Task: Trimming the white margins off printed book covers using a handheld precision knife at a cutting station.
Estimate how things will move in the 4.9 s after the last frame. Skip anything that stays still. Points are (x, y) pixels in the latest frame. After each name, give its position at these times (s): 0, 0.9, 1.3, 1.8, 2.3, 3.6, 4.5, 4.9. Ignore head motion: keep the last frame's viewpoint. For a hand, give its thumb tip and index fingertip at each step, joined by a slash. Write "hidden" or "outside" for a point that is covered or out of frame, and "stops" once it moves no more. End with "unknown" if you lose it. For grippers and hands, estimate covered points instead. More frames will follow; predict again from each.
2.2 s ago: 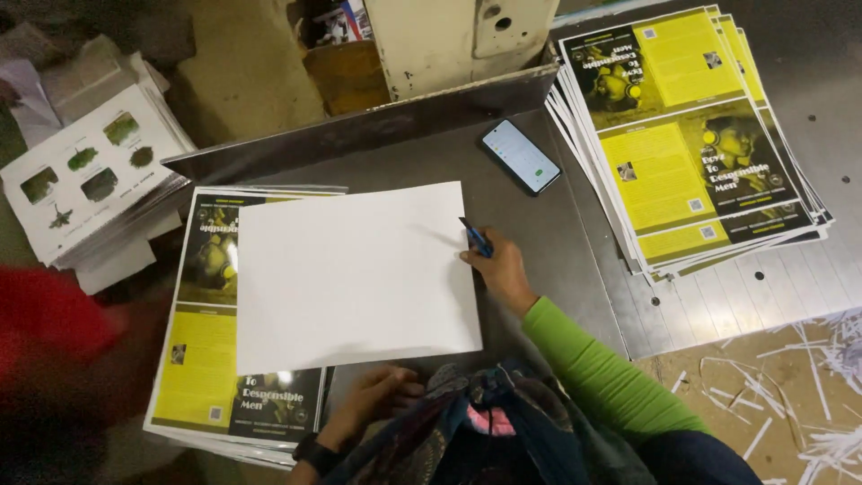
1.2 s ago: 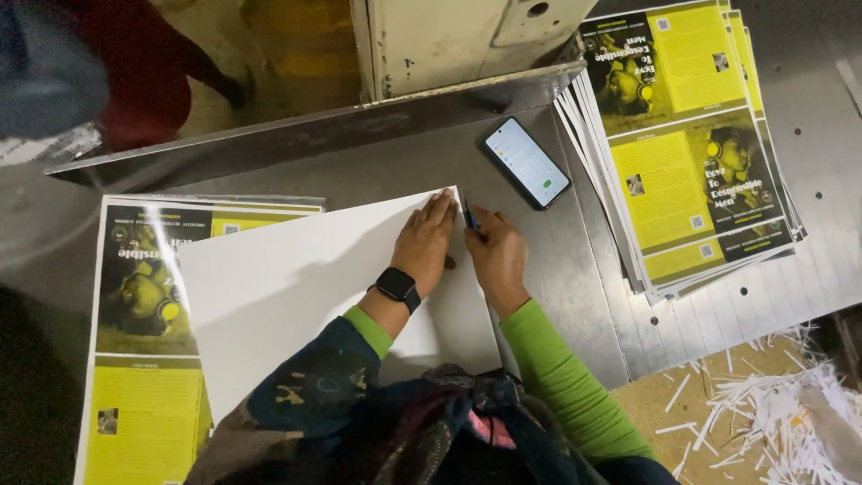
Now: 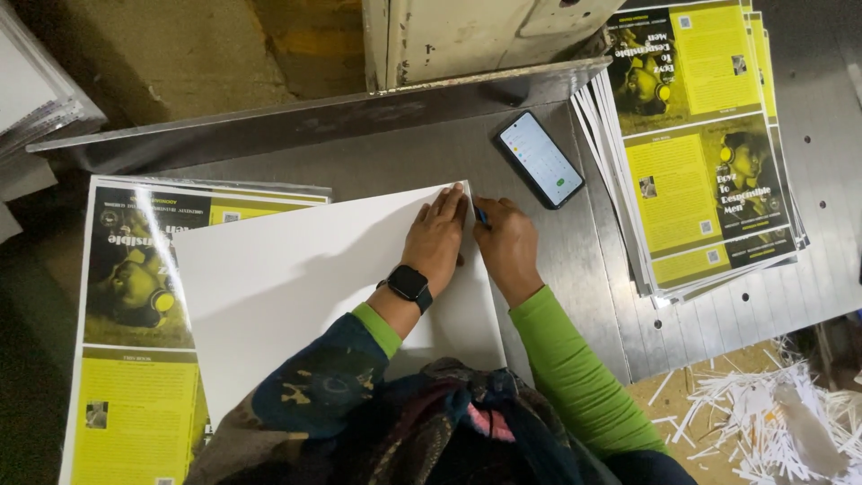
blue precision knife: (480, 214) (491, 265) (498, 296) (507, 337) (514, 374) (555, 387) (555, 386) outside
yellow and black book cover sheet with white back: (337, 299) (335, 300) (334, 295) (332, 298) (332, 293) (352, 312) (372, 348) outside
left hand: (452, 245)/(462, 202) (454, 255)/(464, 200) (473, 276)/(465, 200) (484, 286)/(467, 199) (484, 289)/(467, 196) (465, 408)/(463, 329) (457, 400)/(468, 381) outside
right hand: (479, 225)/(475, 202) (494, 277)/(486, 254) (501, 307)/(493, 282) (506, 343)/(500, 322) (517, 383)/(507, 354) (545, 393)/(539, 385) (533, 386)/(537, 374) outside

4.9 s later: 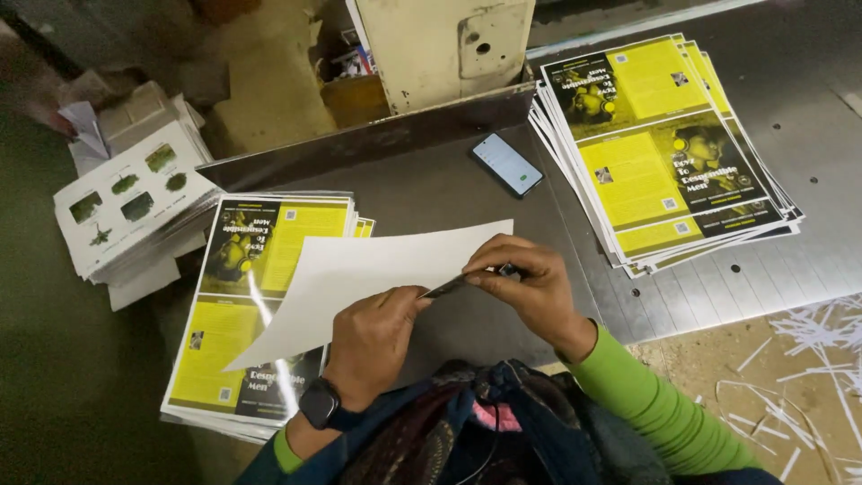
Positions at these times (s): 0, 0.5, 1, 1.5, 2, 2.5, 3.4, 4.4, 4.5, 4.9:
blue precision knife: (506, 271) (575, 272) (707, 293) (720, 305) (512, 232) (438, 166) (438, 169) (468, 210) (472, 215) (484, 233)
yellow and black book cover sheet with white back: (370, 283) (431, 282) (387, 187) (413, 283) (407, 274) (409, 267) (403, 262) stops
left hand: (419, 304)/(423, 301) (353, 272)/(343, 308) (182, 178)/(174, 227) (328, 362)/(366, 350) (386, 267)/(400, 256) (419, 209)/(419, 162) (410, 201)/(415, 157) (410, 204)/(418, 160) (410, 204)/(417, 159) (431, 223)/(419, 163)
right hand: (466, 280)/(465, 270) (547, 276)/(540, 269) (683, 299)/(682, 279) (701, 314)/(701, 294) (518, 247)/(513, 233) (440, 176)/(436, 161) (441, 176)/(433, 164) (474, 219)/(464, 206) (478, 223)/(468, 210) (490, 241)/(480, 227)

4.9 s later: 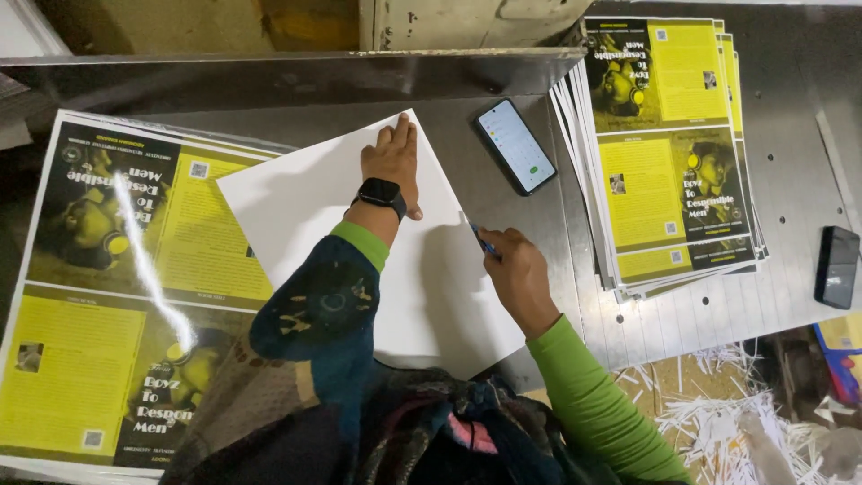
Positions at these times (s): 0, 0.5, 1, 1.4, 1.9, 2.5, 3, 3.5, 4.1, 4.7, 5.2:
blue precision knife: (486, 245) (504, 280) (520, 313) (534, 339) (547, 359) (554, 379) (587, 377) (592, 391) (769, 437) (715, 378) (776, 441)
yellow and black book cover sheet with white back: (377, 261) (370, 261) (364, 257) (359, 251) (352, 247) (349, 246) (375, 274) (403, 289) (470, 332) (436, 341) (403, 303)
left hand: (418, 219)/(410, 130) (419, 218)/(411, 129) (416, 216)/(412, 124) (417, 215)/(413, 124) (416, 215)/(413, 124) (417, 213)/(418, 129) (440, 401)/(474, 344) (421, 422)/(444, 383) (593, 472)/(611, 475) outside (393, 349)/(366, 366)
right hand: (492, 258)/(482, 237) (509, 290)/(497, 267) (529, 328)/(517, 299) (538, 352)/(530, 324) (548, 374)/(544, 351) (565, 397)/(559, 371) (584, 385)/(583, 373) (553, 399)/(557, 373) (678, 429)/(691, 428) (666, 374)/(666, 378) (755, 445)/(765, 424)

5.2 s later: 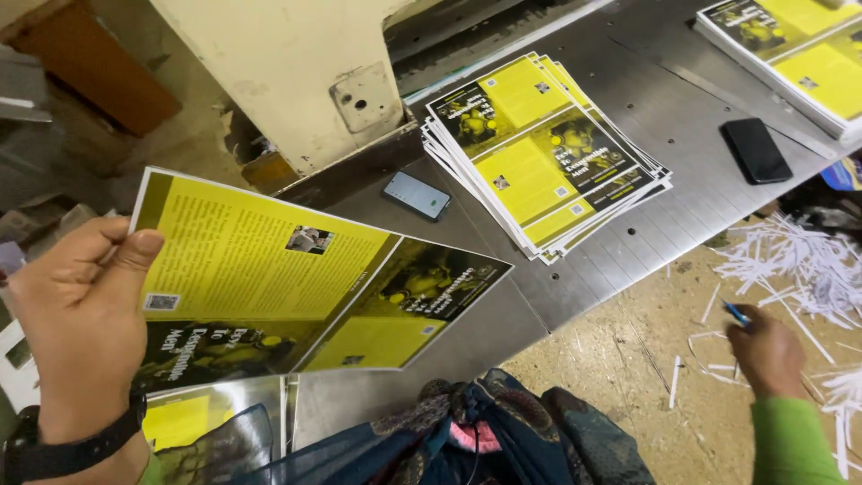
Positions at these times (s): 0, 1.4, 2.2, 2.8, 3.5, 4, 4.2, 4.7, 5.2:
blue precision knife: (738, 315) (663, 223) (640, 236) (598, 270) (485, 293) (447, 308) (444, 308) (418, 307) (456, 300)
yellow and black book cover sheet with white back: (317, 299) (560, 153) (542, 148) stops
yellow and black book cover sheet with white back: (202, 424) (202, 424) (210, 395) (222, 398) (232, 404) (227, 405) (212, 402) (282, 394) (314, 348)
left hand: (158, 228)/(153, 235) (271, 340)/(256, 320) (285, 370)/(254, 351) (290, 373)/(266, 358) (281, 403)/(285, 382) (280, 386)/(269, 389) (252, 392)/(247, 385) (339, 417)/(338, 408) (262, 344)/(235, 314)
right hand: (719, 327)/(725, 306) (623, 221)/(629, 223) (615, 233)/(620, 229) (576, 288)/(589, 256) (469, 314)/(470, 300) (431, 330)/(428, 317) (424, 329)/(423, 320) (393, 317)/(393, 315) (428, 326)/(429, 312)

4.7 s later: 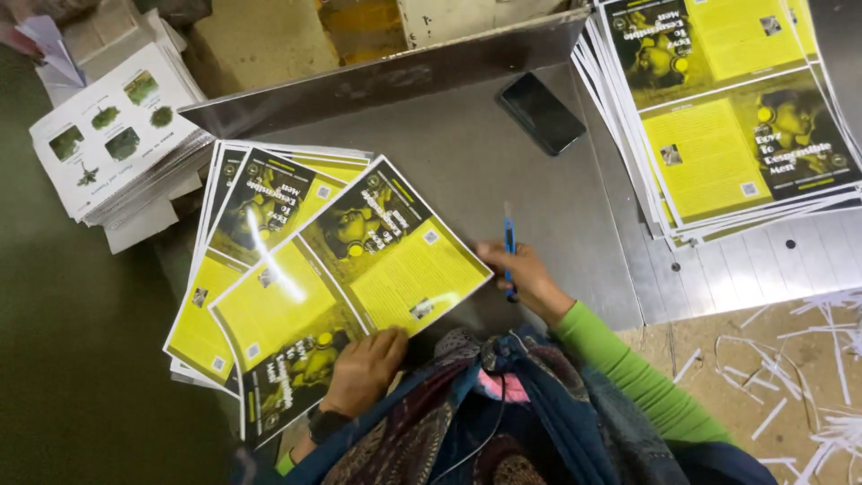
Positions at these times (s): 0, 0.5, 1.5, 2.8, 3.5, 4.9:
blue precision knife: (510, 249) (555, 253) (631, 244) (494, 164) (491, 162) (515, 220)
yellow and black book cover sheet with white back: (337, 290) (382, 258) (384, 187) (389, 234) (388, 238) (384, 240)
left hand: (405, 343)/(405, 334) (351, 256)/(322, 208) (324, 284)/(367, 246) (460, 201)/(472, 154) (460, 220)/(473, 156) (477, 230)/(472, 156)
right hand: (483, 253)/(477, 246) (513, 272)/(517, 255) (604, 241)/(588, 238) (497, 174)/(492, 156) (495, 173)/(489, 156) (527, 240)/(520, 225)

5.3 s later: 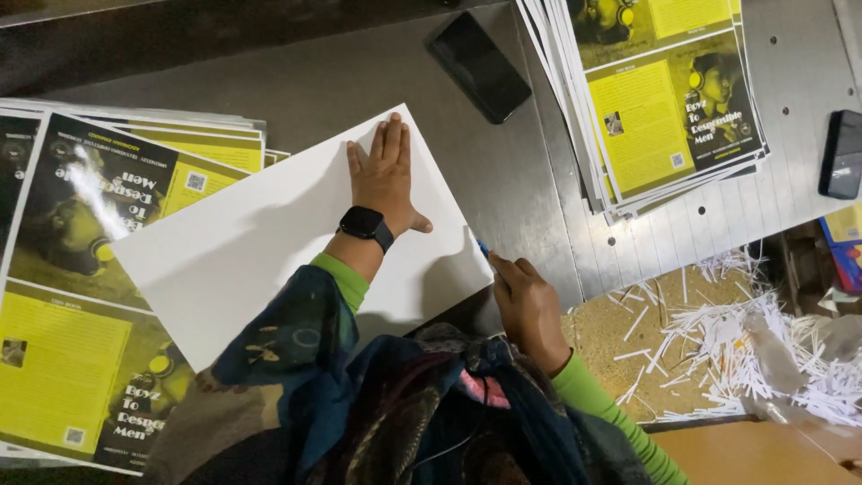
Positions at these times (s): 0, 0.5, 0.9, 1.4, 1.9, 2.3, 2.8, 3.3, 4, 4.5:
blue precision knife: (485, 251) (503, 288) (511, 306) (536, 300) (515, 288) (521, 261) (522, 260) (529, 191) (765, 267) (689, 308)
yellow and black book cover sheet with white back: (304, 253) (304, 253) (305, 250) (307, 259) (337, 281) (342, 286) (352, 291) (375, 309) (370, 320) (318, 185)
left hand: (430, 230)/(405, 130) (429, 231)/(404, 130) (428, 234)/(403, 126) (381, 177)/(345, 117) (396, 177)/(388, 162) (394, 183)/(385, 162) (393, 177)/(386, 158) (424, 204)/(422, 182) (442, 217)/(438, 190) (431, 247)/(443, 240)
right hand: (498, 276)/(490, 259) (514, 314)/(507, 293) (525, 334)/(519, 313) (531, 321)/(533, 313) (491, 302)/(502, 294) (494, 280)/(504, 268) (498, 285)/(504, 278) (495, 215)/(503, 205) (725, 262)/(728, 249) (682, 324)/(690, 301)

